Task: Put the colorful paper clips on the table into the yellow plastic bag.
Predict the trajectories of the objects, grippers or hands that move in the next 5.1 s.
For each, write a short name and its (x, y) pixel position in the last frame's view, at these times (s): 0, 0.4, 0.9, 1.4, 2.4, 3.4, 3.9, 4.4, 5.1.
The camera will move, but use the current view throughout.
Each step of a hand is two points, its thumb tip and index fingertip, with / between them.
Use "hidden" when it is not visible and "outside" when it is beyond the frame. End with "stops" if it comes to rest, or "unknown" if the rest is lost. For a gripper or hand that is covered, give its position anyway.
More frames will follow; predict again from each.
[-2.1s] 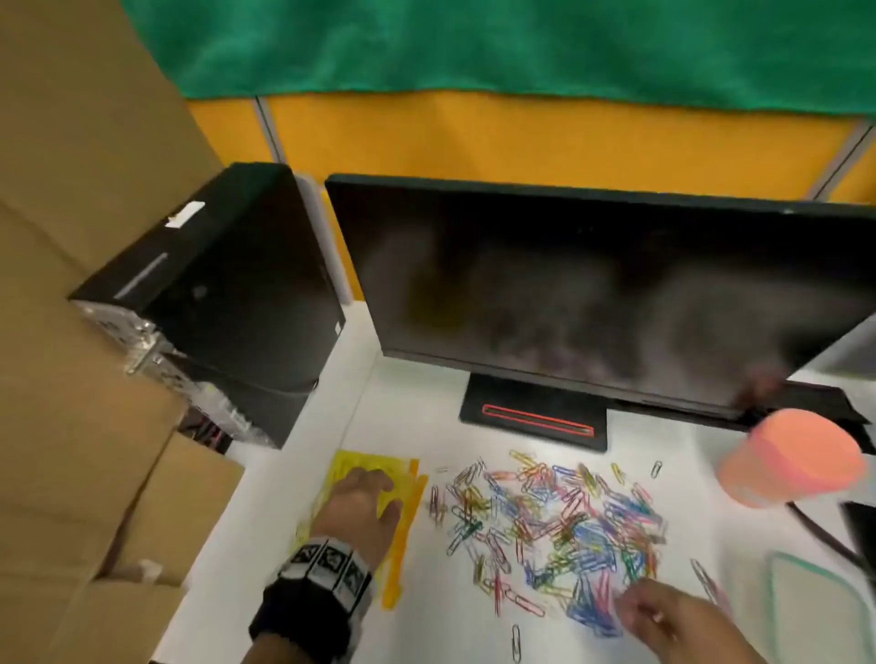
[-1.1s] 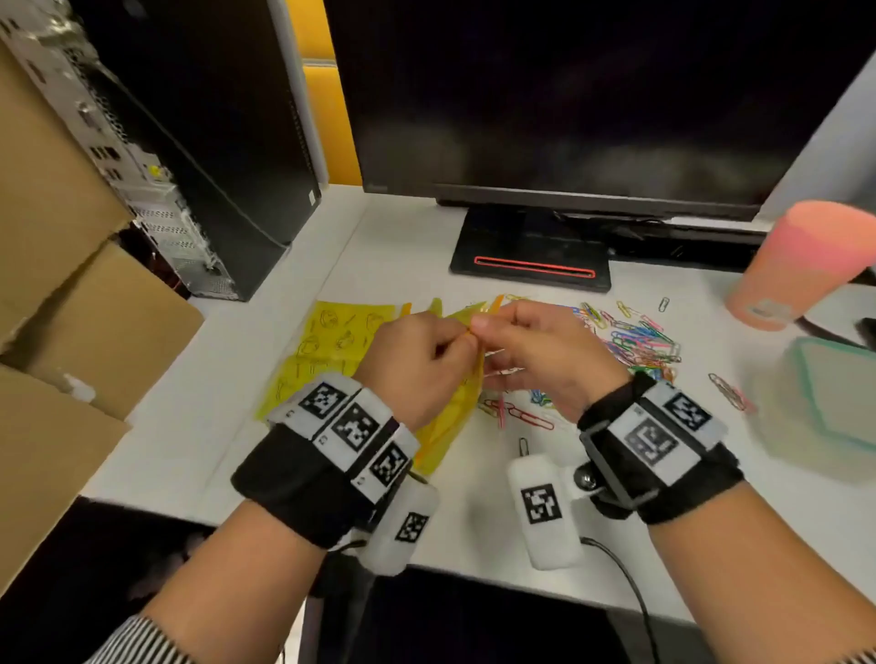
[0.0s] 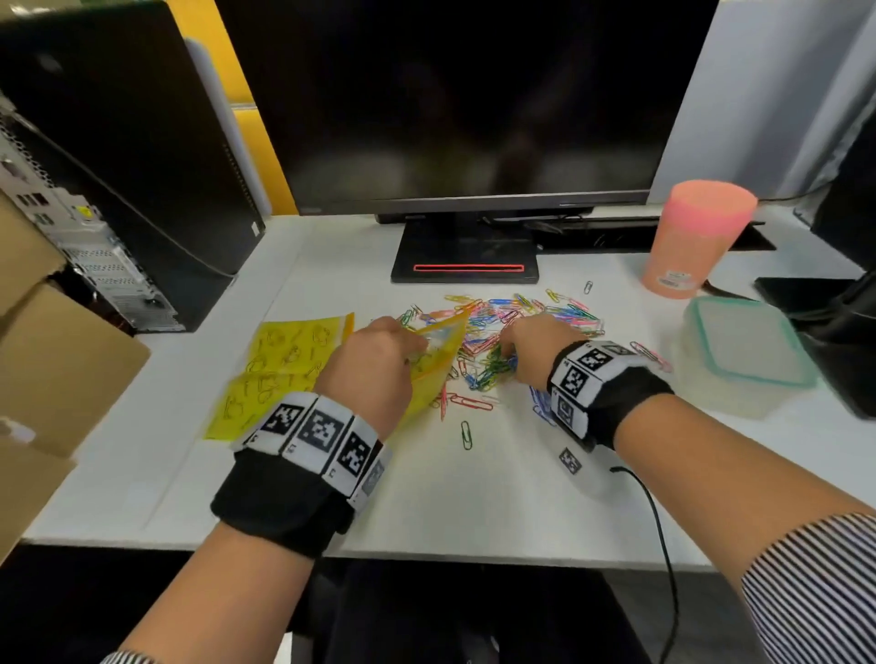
yellow plastic zip bag: (430, 363) (435, 359) (470, 342) (467, 333) (454, 327) (490, 340) (486, 323) (475, 326) (499, 329)
bunch of colorful paper clips: hidden (512, 321) (472, 251) (468, 232) hidden hidden hidden hidden hidden
bunch of colorful paper clips: hidden hidden hidden hidden hidden hidden hidden (527, 352) (478, 247)
left hand: (389, 355)/(430, 336) (385, 353)/(428, 340) (491, 365)/(444, 317) (490, 335)/(448, 305) (471, 342)/(432, 293) (503, 339)/(469, 304) (502, 339)/(461, 294) (488, 344)/(450, 298) (519, 332)/(476, 306)
right hand: (529, 364)/(509, 354) (528, 326)/(522, 328) (474, 251)/(484, 239) (470, 231)/(478, 220) (510, 408)/(529, 363) (458, 288)/(463, 265) (589, 350)/(606, 324) (539, 346)/(532, 339) (486, 267)/(485, 248)

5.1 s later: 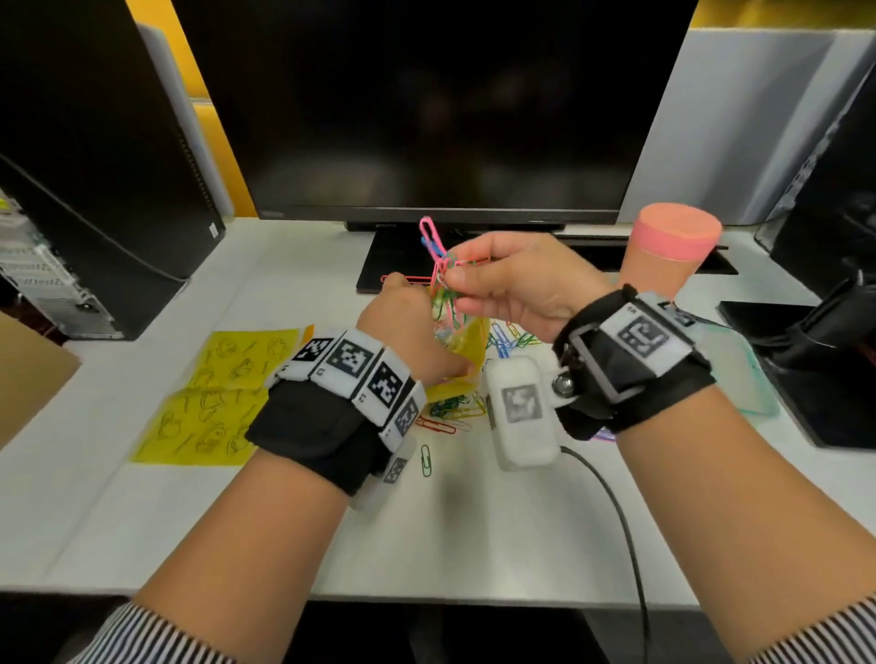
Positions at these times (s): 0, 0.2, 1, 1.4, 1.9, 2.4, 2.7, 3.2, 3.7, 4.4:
yellow plastic zip bag: (463, 349) (450, 350) (409, 326) (441, 336) (455, 347) (446, 345) (441, 347) (441, 346) (447, 345) (439, 342)
bunch of colorful paper clips: (439, 263) (445, 320) hidden hidden hidden hidden hidden hidden hidden hidden
bunch of colorful paper clips: hidden hidden hidden (511, 380) (507, 294) hidden hidden hidden hidden hidden
left hand: (482, 354)/(439, 323) (465, 365)/(428, 316) (423, 346)/(388, 285) (454, 353)/(419, 296) (456, 357)/(429, 309) (456, 360)/(420, 305) (455, 354)/(420, 297) (452, 355)/(420, 299) (458, 360)/(421, 312) (455, 359)/(417, 305)
right hand: (447, 284)/(446, 264) (462, 319)/(454, 297) (499, 335)/(501, 334) (528, 368)/(517, 366) (508, 300)/(506, 288) (602, 430)/(595, 395) (569, 402)/(571, 395) (496, 393)/(497, 370) (520, 368)/(512, 366) (534, 430)/(536, 373)

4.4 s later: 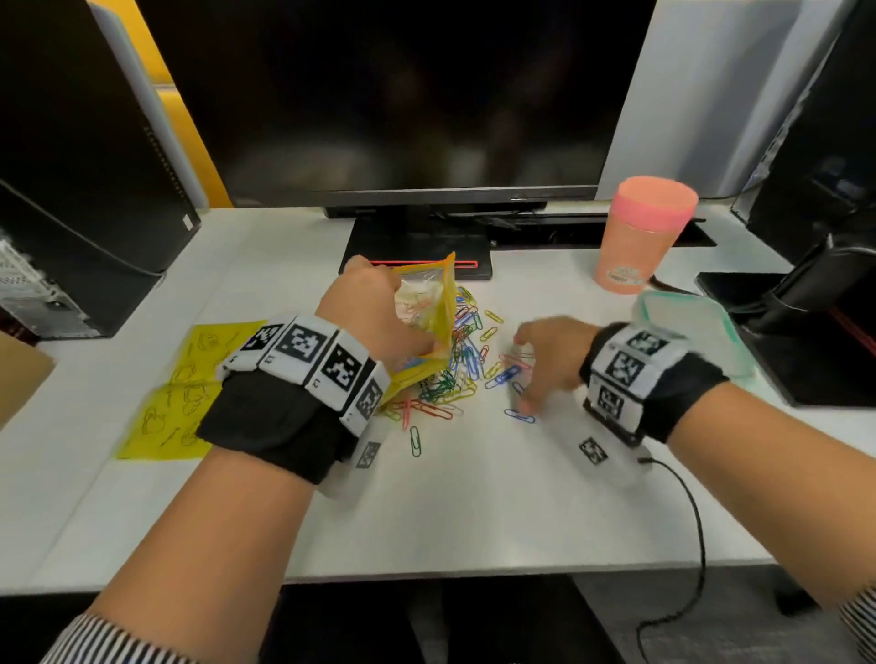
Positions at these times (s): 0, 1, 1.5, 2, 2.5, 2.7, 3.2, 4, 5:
yellow plastic zip bag: (423, 322) (414, 327) (420, 356) (396, 320) (402, 326) (403, 324) (413, 324) (362, 311) (393, 324)
bunch of colorful paper clips: hidden (477, 325) (407, 309) hidden hidden hidden hidden hidden hidden
left hand: (439, 338)/(399, 286) (428, 346)/(388, 295) (434, 349)/(395, 297) (417, 334)/(373, 277) (419, 332)/(377, 282) (421, 334)/(379, 289) (425, 334)/(389, 288) (383, 322)/(335, 277) (412, 335)/(366, 287)
right hand: (521, 405)/(521, 350) (488, 322)/(475, 318) (409, 290)/(394, 289) (468, 323)/(451, 280) (465, 323)/(453, 323) (472, 313)/(467, 316) (401, 273)/(404, 266) (452, 448)/(428, 423) (474, 383)/(444, 385)

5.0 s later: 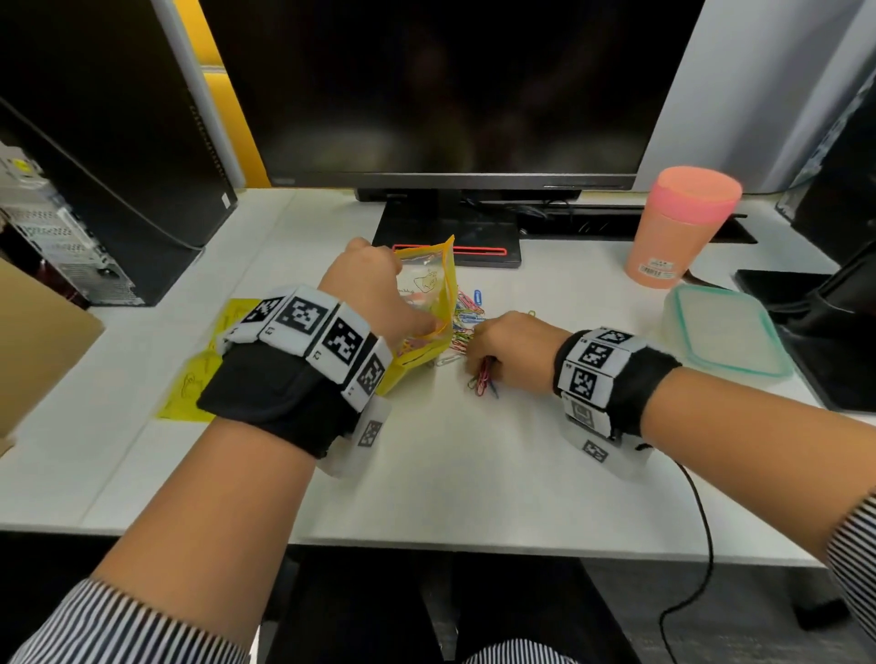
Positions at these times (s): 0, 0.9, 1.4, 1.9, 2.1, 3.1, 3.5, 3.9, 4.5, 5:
yellow plastic zip bag: (423, 304) (440, 329) (423, 316) (418, 306) (429, 313) (416, 332) (317, 270) (310, 276) (281, 282) (312, 293)
bunch of colorful paper clips: (483, 378) (425, 273) hidden hidden hidden hidden hidden hidden hidden hidden
left hand: (441, 315)/(398, 266) (444, 329)/(418, 280) (447, 316)/(402, 265) (439, 313)/(395, 259) (449, 318)/(406, 266) (402, 304)/(399, 264) (288, 246)/(302, 206) (279, 249)/(293, 213) (247, 247)/(261, 213) (283, 266)/(300, 232)
right hand: (498, 368)/(468, 368) (421, 269)/(412, 254) (540, 392)/(540, 330) (495, 348)/(498, 321) (495, 341)/(492, 323) (421, 245)/(424, 252) (394, 308)/(382, 281) (348, 352)/(339, 331) (380, 298)/(354, 282) (416, 344)/(398, 342)

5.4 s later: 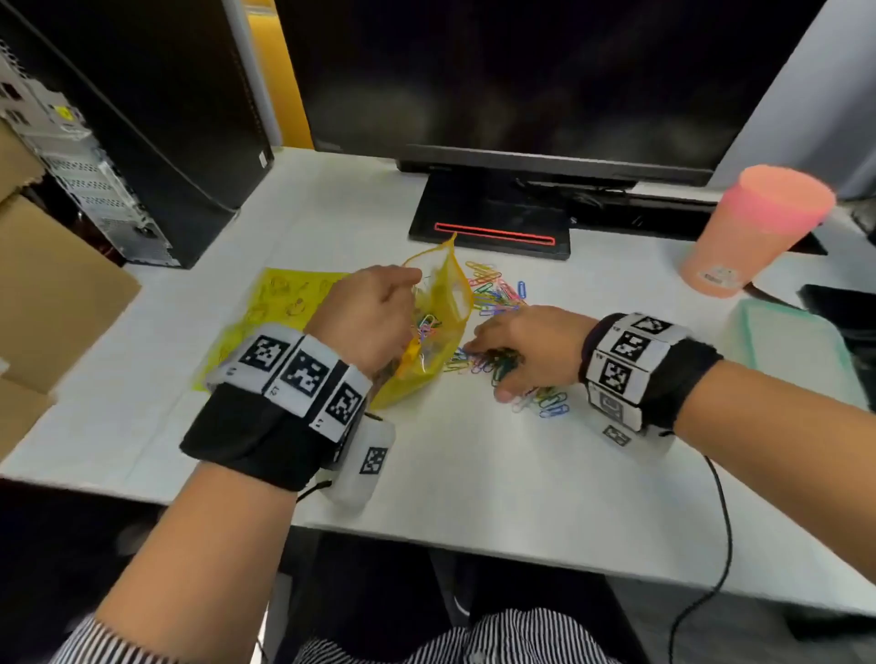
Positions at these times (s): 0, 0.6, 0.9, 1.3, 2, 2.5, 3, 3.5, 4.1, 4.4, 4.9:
yellow plastic zip bag: (431, 329) (442, 319) (459, 327) (455, 325) (464, 331) (464, 326) (467, 329) (473, 331) (468, 332) stops
bunch of colorful paper clips: (498, 364) (503, 291) (479, 254) hidden hidden hidden hidden hidden hidden hidden hidden
bunch of colorful paper clips: hidden hidden hidden hidden hidden hidden (532, 340) (541, 324) hidden hidden hidden
left hand: (401, 289)/(422, 268) (411, 315)/(445, 311) (457, 320)/(459, 309) (445, 317)/(445, 309) (459, 327)/(458, 317) (459, 325)/(460, 314) (463, 328)/(462, 317) (470, 329)/(468, 316) (459, 330)/(455, 318) stops
right hand: (495, 393)/(464, 346) (519, 293)/(503, 280) (473, 250)/(470, 233) (536, 359)/(549, 312) (556, 320)/(542, 318) (509, 276)/(479, 252) (540, 364)/(518, 325) (561, 317)/(543, 318) (530, 287)/(525, 259) (602, 390)/(599, 333) (588, 334)/(555, 314)

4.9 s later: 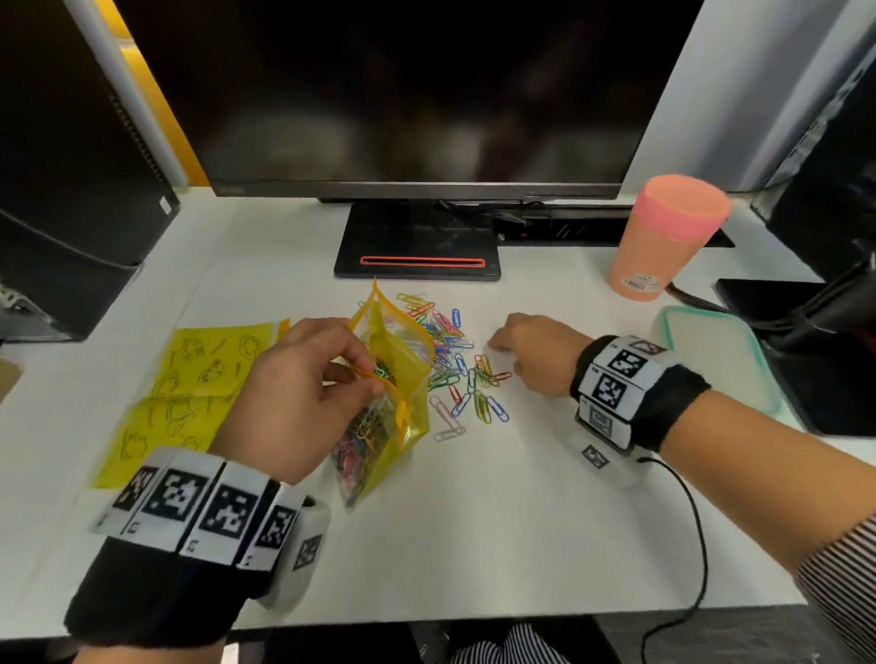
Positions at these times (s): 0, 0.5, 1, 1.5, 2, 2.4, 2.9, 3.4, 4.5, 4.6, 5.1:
yellow plastic zip bag: (390, 390) (391, 391) (390, 391) (393, 396) (396, 386) (383, 389) (379, 390) (380, 391) (365, 389) stops
bunch of colorful paper clips: hidden (465, 378) (452, 369) (406, 320) hidden hidden hidden hidden hidden hidden hidden
bunch of colorful paper clips: hidden hidden hidden hidden hidden hidden (438, 373) (443, 330) hidden hidden hidden
left hand: (380, 384)/(373, 376) (385, 385)/(378, 374) (386, 383)/(376, 373) (396, 379)/(389, 369) (392, 379)/(383, 369) (379, 380)/(370, 372) (373, 378)/(363, 369) (377, 379)/(368, 370) (359, 376)/(346, 368) stops
right hand: (523, 360)/(490, 341) (449, 413)/(471, 382) (472, 372)/(471, 374) (416, 334)/(413, 320) (517, 416)/(509, 377) (475, 416)/(448, 349) (445, 377)/(427, 367) (455, 341)/(452, 336) (448, 378)/(450, 356) (449, 370)/(449, 358) (450, 375)/(456, 373)

